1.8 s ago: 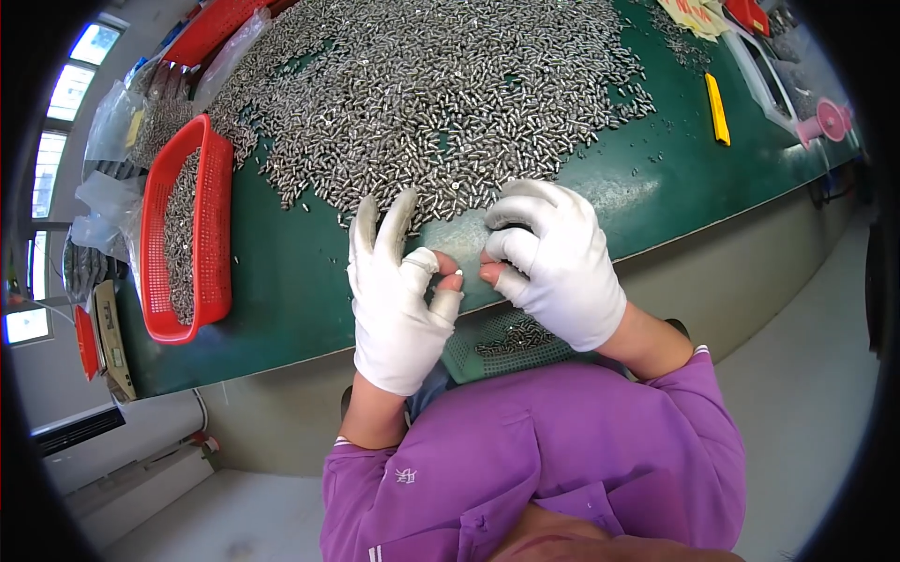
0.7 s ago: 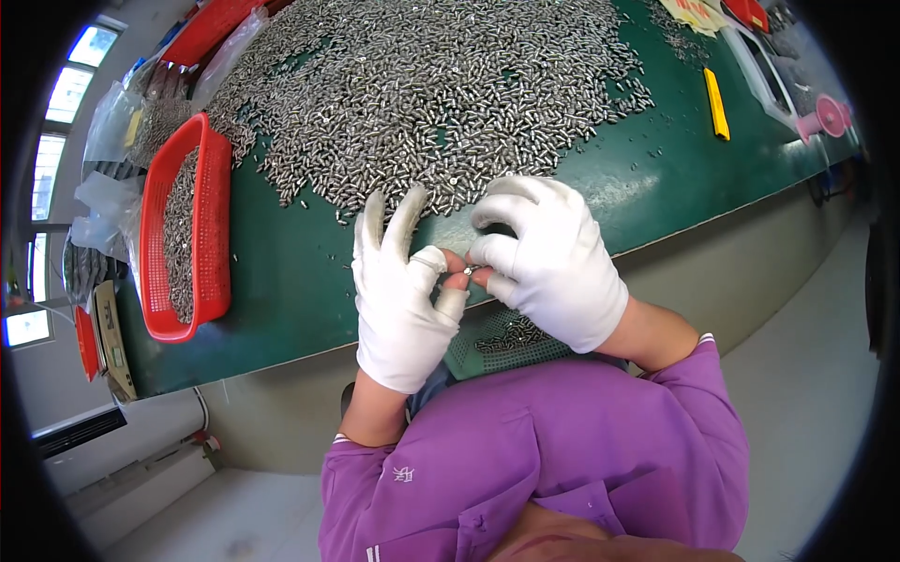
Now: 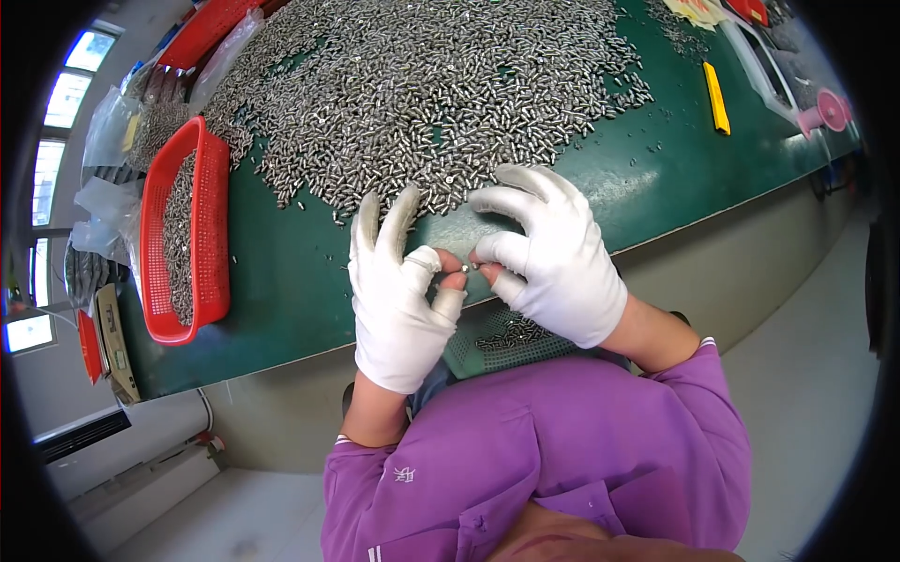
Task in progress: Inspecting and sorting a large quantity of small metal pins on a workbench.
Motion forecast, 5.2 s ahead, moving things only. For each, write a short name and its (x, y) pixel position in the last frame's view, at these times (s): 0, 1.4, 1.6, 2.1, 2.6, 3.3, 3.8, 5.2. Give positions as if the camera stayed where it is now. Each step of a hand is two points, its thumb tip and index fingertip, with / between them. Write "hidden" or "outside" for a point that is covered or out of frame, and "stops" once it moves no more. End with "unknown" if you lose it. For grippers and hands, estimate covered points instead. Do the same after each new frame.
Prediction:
small silver metal pin: hidden (410, 240) (402, 232) (467, 265) (464, 270) (458, 267) (458, 274) hidden
small silver metal pin: hidden (504, 241) (501, 238) (475, 264) (471, 269) (465, 268) (465, 276) hidden
left hand: (450, 277)/(440, 268) (395, 244)/(391, 235) (399, 237)/(388, 233) (453, 271)/(444, 261) (452, 274)/(439, 264) (446, 269)/(432, 259) (448, 278)/(435, 267) (405, 240)/(393, 229)
right hand: (488, 266)/(493, 252) (514, 237)/(522, 227) (512, 234)/(517, 224) (491, 268)/(499, 247) (485, 275)/(493, 255) (472, 275)/(484, 253) (476, 275)/(480, 260) (505, 207)/(507, 197)

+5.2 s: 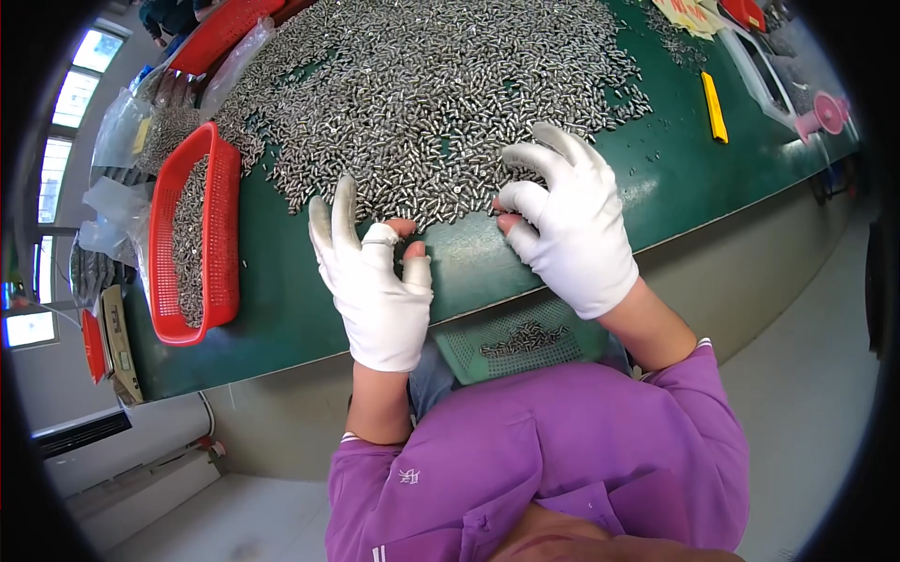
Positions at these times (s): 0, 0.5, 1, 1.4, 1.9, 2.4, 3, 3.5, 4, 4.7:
small silver metal pin: hidden (433, 235) (470, 264) (464, 261) (465, 261) (468, 266) hidden hidden hidden hidden
small silver metal pin: (498, 212) (489, 252) (479, 264) (470, 262) (469, 261) (476, 266) hidden hidden hidden hidden
small silver metal pin: hidden hidden hidden hidden hidden hidden hidden (460, 224) (467, 253) (460, 254)
small silver metal pin: hidden hidden hidden hidden hidden hidden (519, 213) (483, 230) (475, 249) (466, 257)
left hand: (413, 247)/(402, 236) (426, 243)/(416, 234) (459, 270)/(450, 257) (447, 264)/(440, 255) (452, 268)/(442, 255) (451, 273)/(446, 259) (439, 275)/(432, 260) (443, 232)/(438, 219) (452, 260)/(445, 248) (443, 259)/(438, 249)
right hand: (510, 216)/(512, 206) (502, 251)/(505, 240) (496, 262)/(502, 246) (483, 269)/(492, 251) (480, 266)/(486, 255) (493, 269)/(498, 257) (529, 217)/(528, 210) (491, 230)/(500, 215) (493, 255)/(494, 240) (479, 256)/(483, 244)

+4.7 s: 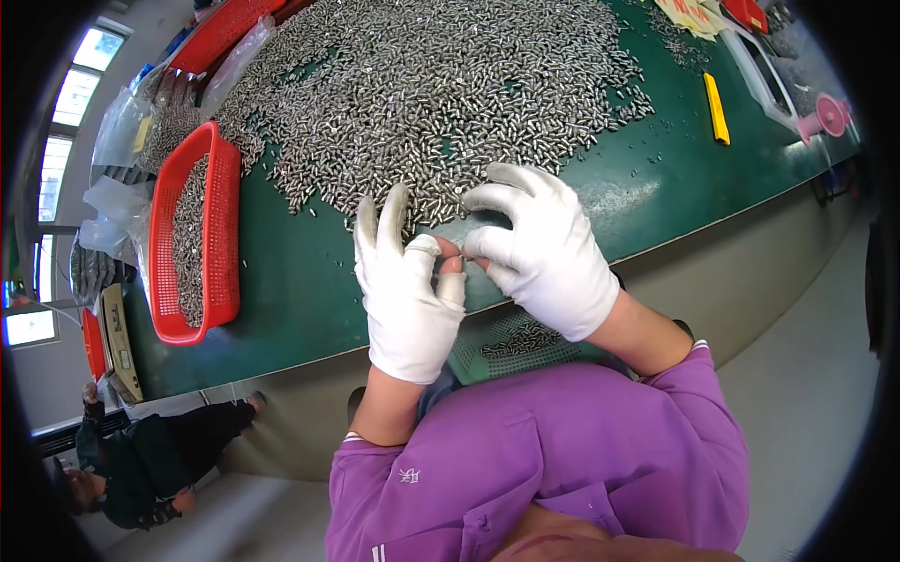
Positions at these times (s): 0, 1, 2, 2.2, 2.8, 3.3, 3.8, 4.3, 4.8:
small silver metal pin: hidden hidden hidden hidden hidden (440, 226) (470, 270) (463, 276) (454, 276)
small silver metal pin: hidden hidden hidden hidden hidden (511, 234) (478, 269) (471, 268) (458, 274)
left hand: (444, 259)/(439, 249) (449, 272)/(441, 263) (457, 311)/(446, 302) (437, 282)/(427, 267) (435, 252)/(430, 234) (431, 234)/(424, 226) (452, 273)/(448, 263) (445, 288)/(437, 281) (447, 287)/(435, 279)
right hand: (480, 256)/(485, 244) (480, 267)/(484, 257) (509, 279)/(492, 275) (508, 259)/(479, 248) (593, 200)/(597, 191) (527, 229)/(524, 224) (500, 260)/(491, 254) (488, 271)/(488, 261) (473, 280)/(477, 266)

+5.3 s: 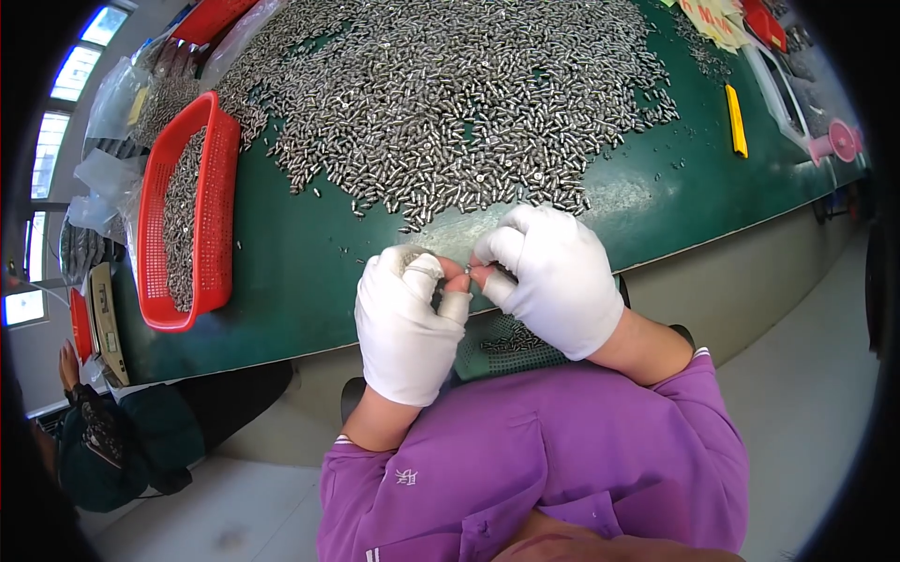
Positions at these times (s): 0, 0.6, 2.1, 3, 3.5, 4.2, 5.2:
small silver metal pin: (465, 271) (478, 296) hidden hidden hidden hidden hidden
small silver metal pin: (470, 268) (484, 299) hidden hidden hidden hidden hidden
small silver metal pin: hidden hidden (485, 255) (474, 264) (489, 292) hidden hidden
small silver metal pin: hidden hidden (493, 255) (482, 269) (494, 288) hidden hidden
small silver metal pin: hidden hidden hidden hidden hidden (464, 225) (467, 248)
small silver metal pin: hidden hidden hidden hidden hidden (493, 222) (666, 176)
left hand: (455, 281)/(445, 275) (461, 306)/(456, 296) (477, 270)/(466, 263) (466, 274)/(455, 267) (477, 300)/(472, 293) (449, 233)/(446, 227) (462, 259)/(452, 254)
right hand: (480, 269)/(489, 262) (497, 298)/(502, 285) (500, 265)/(509, 252) (492, 269)/(498, 260) (504, 290)/(505, 278) (504, 225)/(510, 216) (677, 193)/(671, 181)

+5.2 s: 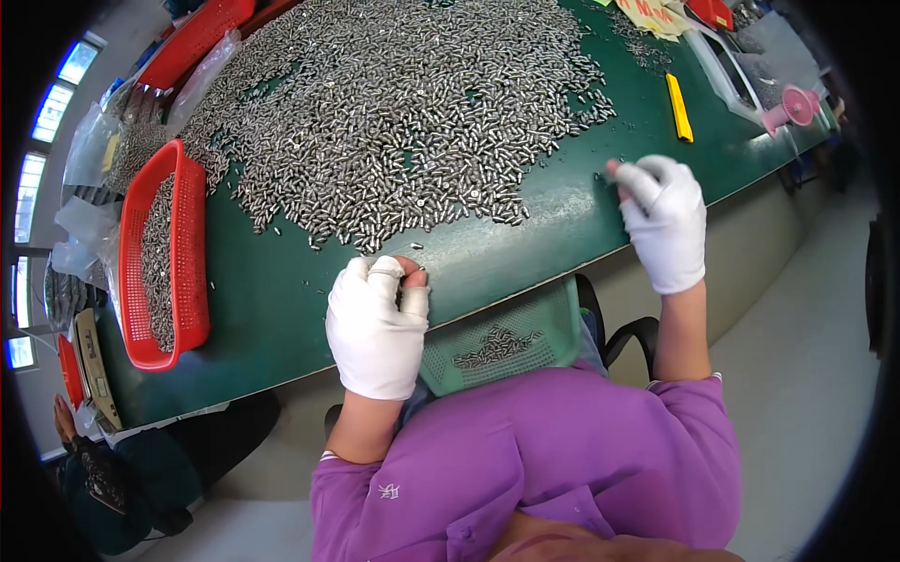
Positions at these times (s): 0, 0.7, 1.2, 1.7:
small silver metal pin: hidden (508, 235) (443, 277) (440, 279)
right hand: (623, 189)/(614, 179) (515, 239)/(521, 230) (456, 285)/(461, 272) (448, 277)/(456, 271)

